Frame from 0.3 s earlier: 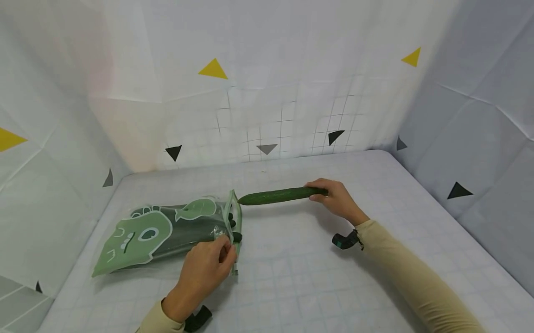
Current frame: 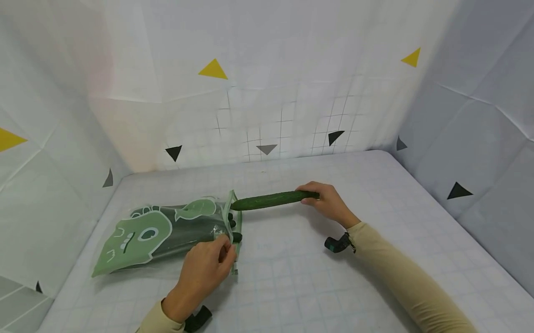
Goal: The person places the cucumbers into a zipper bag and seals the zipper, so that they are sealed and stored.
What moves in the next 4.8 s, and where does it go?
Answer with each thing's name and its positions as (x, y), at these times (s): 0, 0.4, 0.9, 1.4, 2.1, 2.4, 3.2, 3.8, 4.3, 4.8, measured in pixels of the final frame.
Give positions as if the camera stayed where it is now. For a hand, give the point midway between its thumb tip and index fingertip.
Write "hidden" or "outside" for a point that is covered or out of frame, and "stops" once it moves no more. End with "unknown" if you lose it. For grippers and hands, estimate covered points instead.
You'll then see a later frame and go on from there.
green cucumber: (275, 199) (260, 204) (243, 211) (232, 213) (234, 215) (233, 215) (221, 214) (209, 215) (200, 218) (191, 217)
right hand: (304, 196) (289, 201) (271, 208) (254, 212) (272, 214) (279, 213) (265, 211) (252, 211) (239, 214) (229, 216)

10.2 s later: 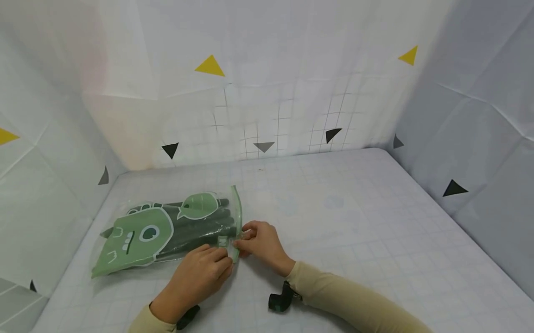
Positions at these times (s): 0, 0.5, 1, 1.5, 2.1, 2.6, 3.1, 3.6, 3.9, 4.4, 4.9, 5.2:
left hand: (234, 269) (234, 266) (238, 264) (239, 260) stops
right hand: (241, 239) (240, 241) (240, 235) (243, 234) (242, 231) (244, 229) (245, 226) (244, 224) (244, 222) (245, 228) (242, 235) (244, 235)

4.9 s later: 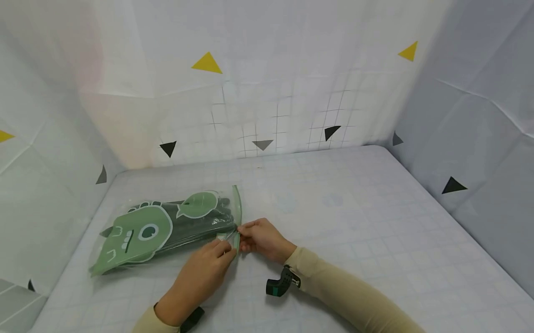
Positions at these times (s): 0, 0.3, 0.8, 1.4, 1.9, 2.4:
right hand: (241, 233) (243, 233) (242, 224) (243, 219) (243, 216) unknown

